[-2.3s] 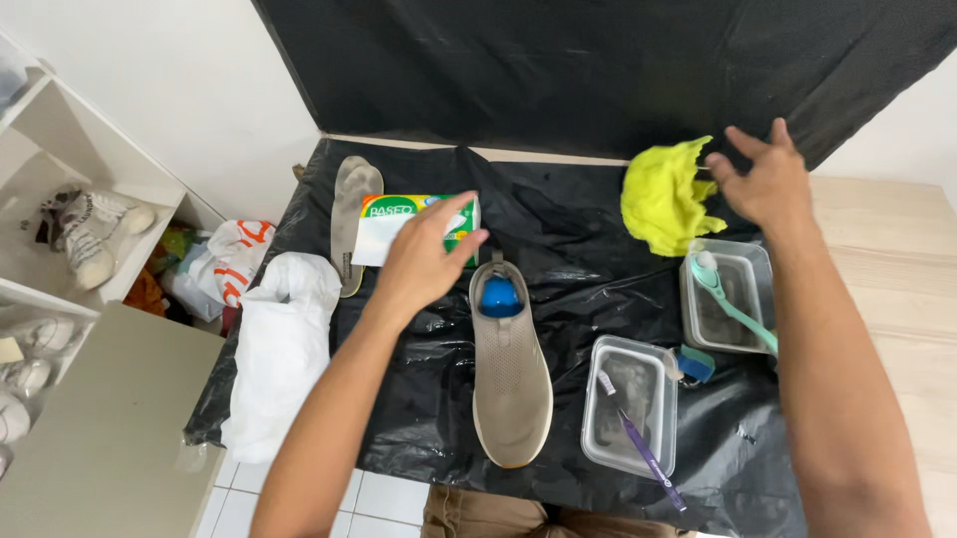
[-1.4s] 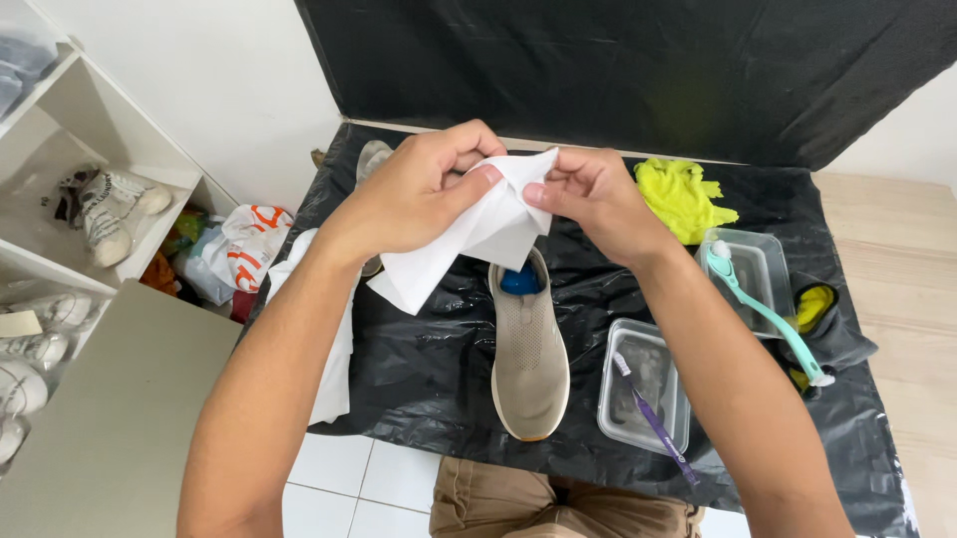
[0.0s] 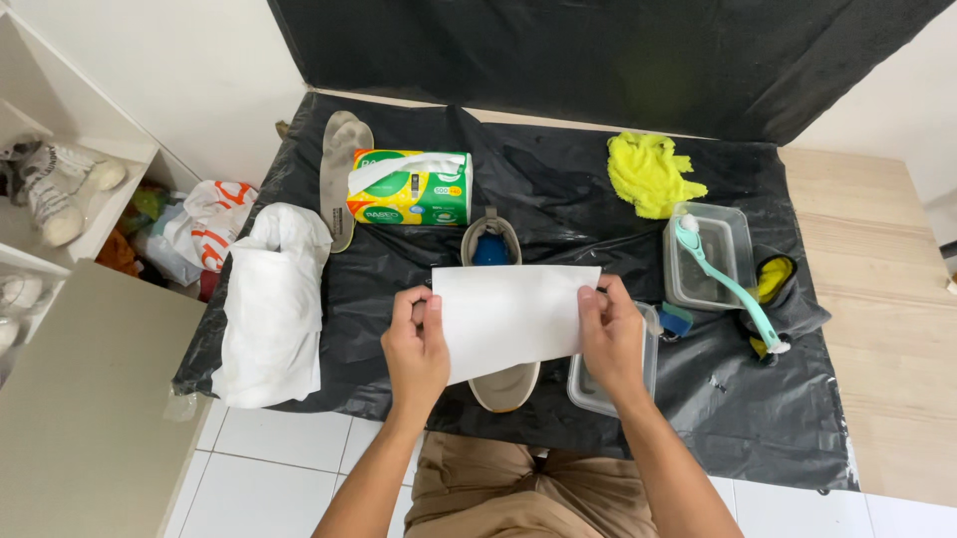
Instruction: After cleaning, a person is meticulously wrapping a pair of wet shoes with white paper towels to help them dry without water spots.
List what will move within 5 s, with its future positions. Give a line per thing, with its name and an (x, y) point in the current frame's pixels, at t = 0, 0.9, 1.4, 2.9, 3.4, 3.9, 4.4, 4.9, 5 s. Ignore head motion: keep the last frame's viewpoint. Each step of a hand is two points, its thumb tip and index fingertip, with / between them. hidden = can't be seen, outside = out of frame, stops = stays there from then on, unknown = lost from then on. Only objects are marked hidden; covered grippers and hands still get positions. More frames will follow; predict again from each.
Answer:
white paper towel: (513, 317) (498, 338) (493, 327) (492, 362) stops
white paper towel: (401, 167) (401, 167) (401, 167) (401, 167) (457, 222) (532, 341) (506, 344) (491, 306) (488, 305)
left hand: (433, 310)/(436, 314) (425, 307)/(425, 309) (432, 294)/(430, 296) (421, 182)/(419, 143) (475, 217)/(492, 204) (518, 400)/(496, 378) (450, 334)/(457, 347) (442, 299)/(439, 316) (442, 297)/(442, 310)
right hand: (593, 301)/(582, 296) (568, 297)/(563, 297) (556, 284)/(552, 289) (600, 306)/(593, 290) (536, 318)/(598, 247) (641, 355)/(625, 344) (609, 323)/(604, 314) (559, 277)/(559, 278) (557, 275)/(558, 279)

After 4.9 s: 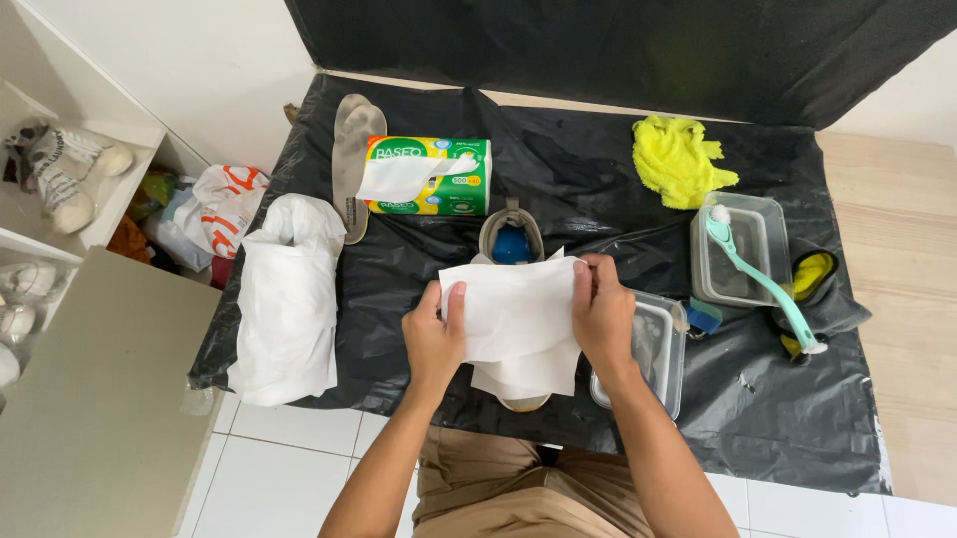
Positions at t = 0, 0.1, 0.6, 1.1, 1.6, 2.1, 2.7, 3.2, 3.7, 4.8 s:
white paper towel: (514, 309) (511, 308) (513, 309) (514, 326) (513, 336) (517, 334) (524, 332) (524, 332) (524, 332) hidden
white paper towel: (410, 176) (410, 176) (410, 176) (410, 176) (410, 176) (410, 176) (410, 176) (461, 151) (600, 433) (513, 340)
left hand: (460, 298)/(457, 315) (460, 295)/(459, 308) (471, 357)/(447, 306) (460, 360)/(448, 326) (461, 376)/(446, 341) (456, 368)/(438, 331) (440, 233)/(437, 211) (435, 124)/(436, 132) (569, 428)/(560, 407) (449, 334)/(456, 336)
right hand: (583, 275)/(582, 276) (581, 273)/(581, 276) (588, 321)/(601, 309) (573, 393)/(575, 395) (594, 408)/(590, 407) (590, 405)/(587, 395) (547, 408)/(551, 367) (611, 375)/(604, 342) (581, 433)/(592, 412) (579, 291)/(579, 287)

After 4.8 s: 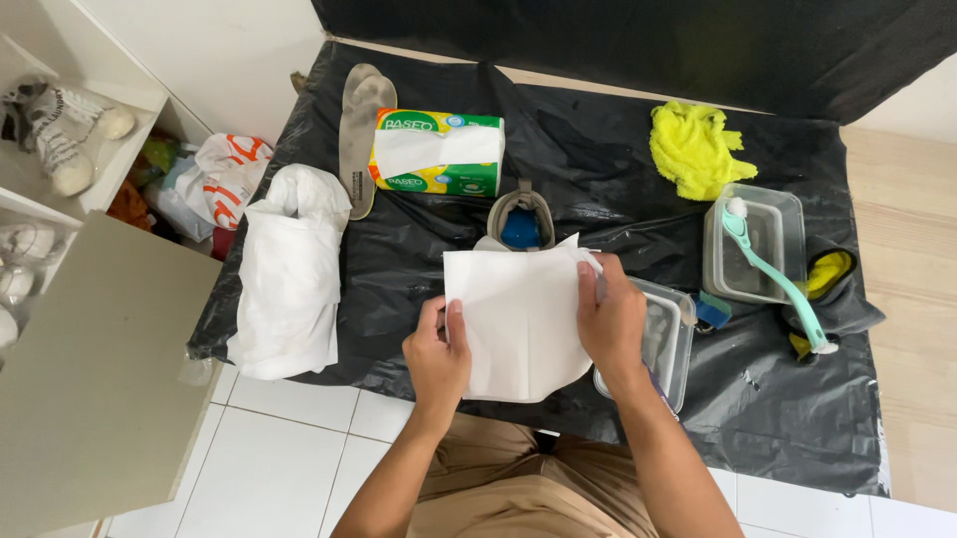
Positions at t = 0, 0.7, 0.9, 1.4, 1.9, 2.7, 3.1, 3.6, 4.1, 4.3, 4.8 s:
grey slip-on shoe: (520, 227) (520, 227) (522, 229) (522, 280) (524, 276) (515, 310) (508, 321) (499, 300) (499, 361) (523, 371) (517, 363)
white paper towel: (519, 324) (523, 315) (523, 302) (525, 316) (527, 315) (523, 395) (529, 413) (532, 359) (473, 286) (478, 291) (510, 316)
left hand: (453, 316)/(461, 318) (466, 333)/(454, 306) (515, 337)/(502, 290) (494, 294)/(491, 268) (489, 289)/(499, 263) (496, 365)/(510, 307) (490, 389)/(533, 324) (499, 345)/(517, 298) (417, 362)/(448, 319) (448, 415)/(454, 332) (523, 418)/(523, 442)
right hand: (588, 277)/(588, 273) (588, 323)/(612, 279) (541, 337)/(556, 282) (562, 299)/(560, 267) (559, 295)/(566, 258) (540, 436)/(592, 307) (553, 416)/(583, 300) (574, 352)/(594, 278) (564, 403)/(569, 322) (674, 368)/(581, 338) (557, 381)/(551, 306)

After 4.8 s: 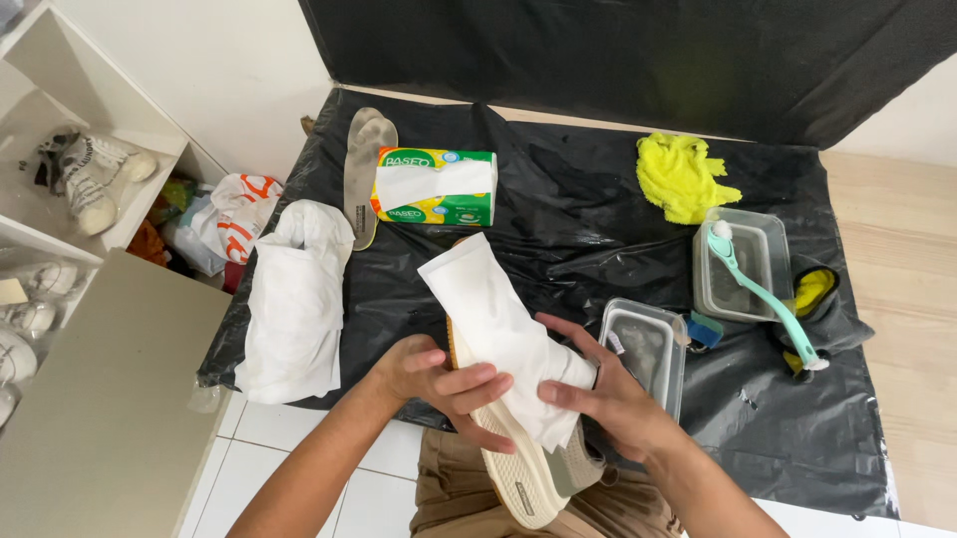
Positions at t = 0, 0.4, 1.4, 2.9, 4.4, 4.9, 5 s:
grey slip-on shoe: (511, 381) (525, 337) (508, 354) stops
white paper towel: (501, 335) (528, 291) (486, 291) (510, 301) (502, 303) stops
white paper towel: (432, 182) (432, 182) (432, 182) (432, 182) (432, 182) (446, 165) (499, 196)
left hand: (516, 434)/(512, 453) (478, 408)/(509, 367) (492, 285)/(490, 258) (475, 300)/(448, 257) (443, 274)/(451, 250) (475, 183)/(473, 170) (502, 204)/(506, 192)
right hand: (545, 395)/(541, 325) (533, 364)/(568, 306) (498, 300)/(479, 280) (495, 243)/(471, 270) (594, 286)/(576, 257) (607, 313)/(607, 280) (572, 319)/(609, 267)

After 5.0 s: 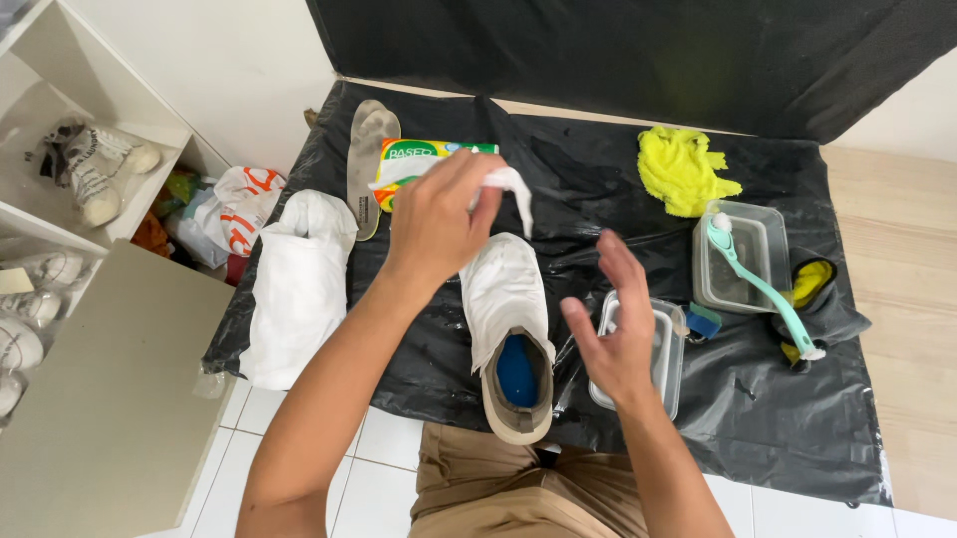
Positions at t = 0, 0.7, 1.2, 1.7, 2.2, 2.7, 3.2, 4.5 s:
grey slip-on shoe: (511, 341) (511, 341) (511, 341) (511, 339) (516, 335) (519, 300) (517, 298) (512, 293)
white paper towel: (504, 293) (504, 293) (504, 293) (494, 248) (503, 242) (515, 215) stops
white paper towel: (501, 185) (516, 357) (514, 341) (509, 321) (512, 298) (518, 269) (516, 263) (512, 271)
left hand: (503, 193)/(507, 182) (464, 307)/(473, 268) (502, 363)/(488, 311) (511, 369)/(492, 312) (496, 353)/(486, 307) (518, 320)/(484, 266) (502, 310)/(495, 268) (472, 265)/(451, 255)
right hand: (572, 306)/(608, 255) (584, 316)/(573, 315) (558, 346)/(561, 302) (533, 371)/(528, 312) (543, 348)/(537, 301) (533, 330)/(541, 268) (540, 310)/(538, 264) (561, 318)/(593, 267)

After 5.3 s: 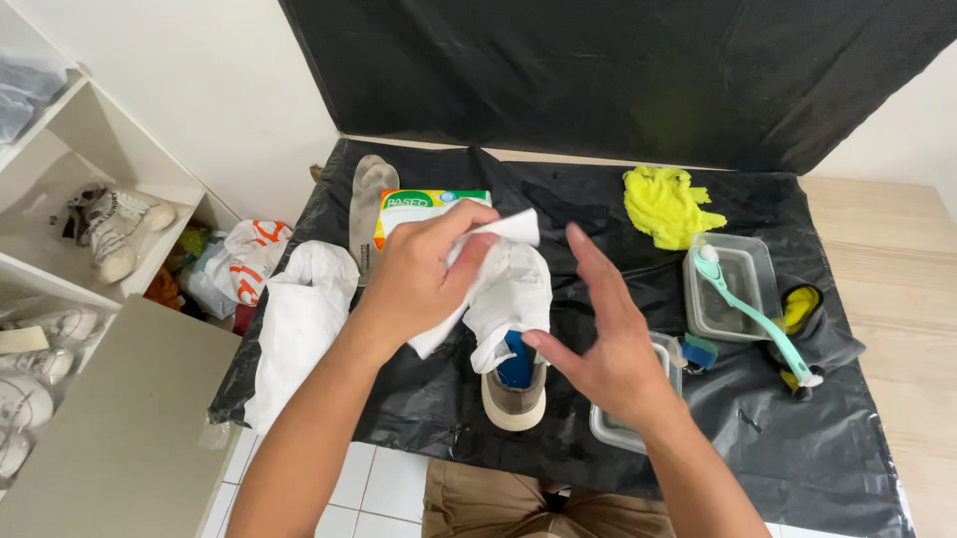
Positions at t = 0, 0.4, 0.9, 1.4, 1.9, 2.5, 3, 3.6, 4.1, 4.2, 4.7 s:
white paper towel: (476, 262) (491, 343) (554, 439) (528, 403) (515, 373) (525, 409) (524, 459) (516, 415) (517, 408) (516, 398) (516, 395)
left hand: (491, 246)/(495, 237) (457, 290)/(482, 263) (490, 434)/(474, 370) (478, 427)/(458, 356) (471, 415)/(453, 367) (473, 461)/(469, 450) (473, 484)/(466, 484) (474, 429)/(478, 401) (467, 407)/(475, 407) (467, 400)/(475, 398) (473, 400)/(475, 368)
right hand: (536, 344)/(572, 252) (553, 316)/(549, 319) (620, 409)/(627, 365) (605, 419)/(600, 392) (584, 405)/(574, 393) (600, 454)/(594, 436) (599, 485)/(588, 476) (577, 417)/(566, 408) (577, 411)/(572, 408) (576, 404)/(572, 399) (568, 398)/(563, 374)

